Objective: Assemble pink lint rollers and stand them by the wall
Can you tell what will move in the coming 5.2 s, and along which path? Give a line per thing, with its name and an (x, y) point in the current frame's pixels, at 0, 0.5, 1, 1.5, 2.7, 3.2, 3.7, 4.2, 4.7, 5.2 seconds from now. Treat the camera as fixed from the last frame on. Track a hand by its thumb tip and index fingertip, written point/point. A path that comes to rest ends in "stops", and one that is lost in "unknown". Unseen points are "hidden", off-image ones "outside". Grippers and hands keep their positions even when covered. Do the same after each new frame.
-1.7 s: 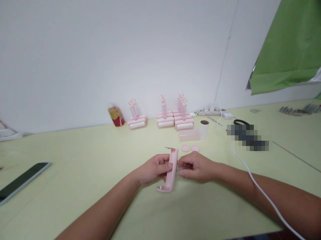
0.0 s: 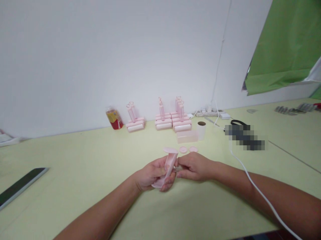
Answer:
pink roller frame: (168, 169) (168, 166) (167, 147) (189, 143) stops
clear handle tube: (180, 169) (180, 166) (176, 177) (176, 176) (175, 168) (170, 165) (172, 169) (164, 158) (165, 169) (168, 157)
pink handle cap with loop: hidden hidden hidden hidden hidden (182, 164) (177, 168) (195, 135) (206, 142) (207, 141)
left hand: (169, 171)/(176, 166) (172, 168)/(175, 166) (168, 149)/(166, 150) (186, 141)/(184, 140) (179, 172)/(173, 169) (171, 167)/(165, 165) (178, 174)/(171, 173) (165, 159)/(167, 159) (167, 160)/(164, 155) (162, 151)/(155, 148)
right hand: (177, 176)/(181, 172) (176, 173)/(181, 169) (176, 185)/(183, 180) (174, 185)/(182, 180) (177, 176)/(181, 176) (175, 168)/(183, 171) (175, 167)/(184, 174) (195, 138)/(201, 142) (210, 142)/(212, 143) (208, 139)/(211, 137)

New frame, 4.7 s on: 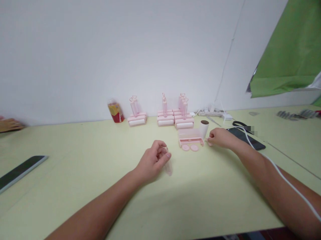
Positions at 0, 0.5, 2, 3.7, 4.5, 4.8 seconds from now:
clear handle tube: (167, 163) (170, 152) (206, 133) stops
pink roller frame: (136, 119) (136, 119) (136, 119) hidden (165, 143) (136, 135)
clear handle tube: (134, 110) (134, 110) (134, 110) hidden (143, 138) (113, 136)
pink handle cap with loop: (131, 101) (131, 101) (131, 101) hidden (126, 131) (90, 135)
translucent roller cover: (137, 123) (137, 123) (137, 123) hidden (182, 152) (162, 121)
white adhesive roll: (137, 122) (137, 122) (137, 122) hidden (171, 151) (147, 138)
left hand: (170, 155)/(167, 150) (165, 145)/(158, 142) (183, 163)/(179, 166) unknown
right hand: (211, 140)/(213, 142) (210, 138)/(213, 136) (204, 129)/(210, 131) (209, 124)/(210, 130) (177, 157)/(174, 146) (165, 129)/(166, 122)

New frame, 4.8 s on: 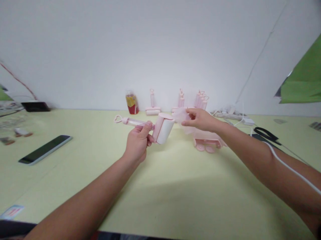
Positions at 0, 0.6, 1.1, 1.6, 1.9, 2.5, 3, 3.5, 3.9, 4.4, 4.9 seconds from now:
pink roller frame: (159, 127) (154, 132) (188, 148) (192, 179) (195, 179) (195, 178) (190, 174) (190, 177) stops
clear handle tube: (139, 124) (131, 130) (170, 142) (177, 197) (190, 205) (197, 206) (191, 200) (196, 204) stops
pink handle cap with loop: (121, 120) (110, 126) (154, 137) (161, 222) (184, 236) (197, 239) (192, 232) (203, 237) stops
translucent roller cover: (181, 116) (180, 127) (179, 133) stops
white adhesive roll: (165, 131) (163, 136) (197, 151) (195, 170) (198, 170) (193, 166) (188, 162) (190, 154) (188, 153) (183, 151) (184, 153)
left hand: (153, 122)/(153, 128) (154, 123)/(156, 132) (189, 153)/(183, 158) (185, 156)/(180, 153) (189, 162)/(180, 160) (188, 158)/(176, 162) (183, 152)/(173, 159) (181, 156)/(172, 161) (178, 156)/(179, 146) (173, 152)/(171, 144) (172, 154)/(170, 144)
right hand: (183, 125)/(184, 118) (173, 142)/(168, 130) (191, 153)/(191, 151) (191, 173)/(187, 173) (194, 172)/(189, 173) (191, 171)/(188, 169) (186, 162)/(189, 165) (190, 159)/(188, 153) (193, 159)/(188, 148) (195, 153)/(189, 147) (195, 156)/(187, 149)

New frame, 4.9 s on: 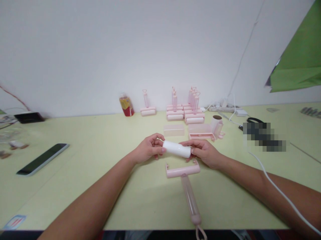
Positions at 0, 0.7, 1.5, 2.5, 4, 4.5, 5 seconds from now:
pink roller frame: (183, 171) (183, 171) (183, 171) (183, 171) (183, 171) (185, 170) (172, 150)
clear handle tube: (190, 195) (190, 195) (190, 195) (190, 195) (190, 195) (188, 196) (182, 156)
white adhesive roll: (177, 149) (177, 147) (154, 132) (153, 126) stops
pink round end cap: (164, 147) (151, 166) (151, 166) (151, 166) (176, 146) (172, 142) (172, 142)
pink round end cap: (191, 152) (191, 147) (184, 151) (183, 150) (182, 148) (180, 144) (180, 144)
left hand: (166, 152)/(164, 142) (167, 152)/(162, 146) (150, 128)/(146, 129) (154, 127)/(149, 119) (173, 151)/(174, 151) (182, 174)/(174, 173) (176, 148)/(170, 146)
right hand: (188, 151)/(181, 146) (189, 148)/(187, 142) (186, 152)/(183, 153) (184, 155)/(179, 154) (183, 156)/(178, 150) (183, 159)/(179, 143) (182, 166)/(181, 162)

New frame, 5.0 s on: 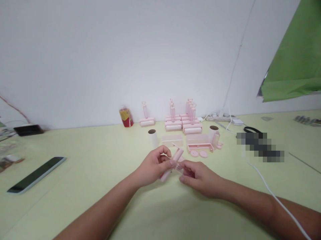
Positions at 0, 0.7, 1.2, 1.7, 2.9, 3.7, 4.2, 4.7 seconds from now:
pink roller frame: (172, 164) (169, 178) (169, 174) (175, 168) (177, 148) (174, 149) stops
clear handle tube: (182, 169) (183, 180) (182, 174) (186, 176) (178, 184) (180, 177) (180, 177) (180, 173)
left hand: (175, 161)/(170, 159) (175, 179)/(183, 175) (178, 174)/(181, 171) (173, 180)/(179, 184) (172, 149)/(172, 151) (169, 159)/(168, 149) (171, 161)/(167, 157) (170, 158)/(166, 156)
right hand: (181, 180)/(181, 176) (182, 190)/(183, 189) (182, 186)/(188, 182) (183, 191)/(187, 184) (181, 196)/(179, 186) (182, 185)/(181, 178) (183, 185)/(181, 178) (183, 180)/(183, 176)

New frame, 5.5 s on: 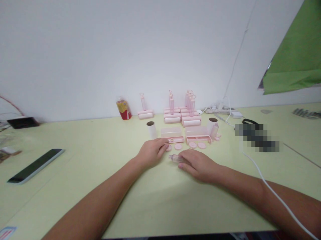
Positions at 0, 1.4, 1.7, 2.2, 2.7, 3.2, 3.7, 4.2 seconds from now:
clear handle tube: (178, 159) (175, 161) (153, 146) (142, 143) (142, 135) (149, 132) (151, 135) (151, 137)
left hand: (168, 145)/(169, 143) (181, 166)/(181, 164) (153, 152)/(160, 144) (142, 145)/(144, 142) (145, 133)/(141, 125) (151, 131)/(148, 128) (153, 134)/(150, 127) (150, 128)/(141, 117)
right hand: (180, 166)/(180, 163) (183, 158)/(191, 169) stops

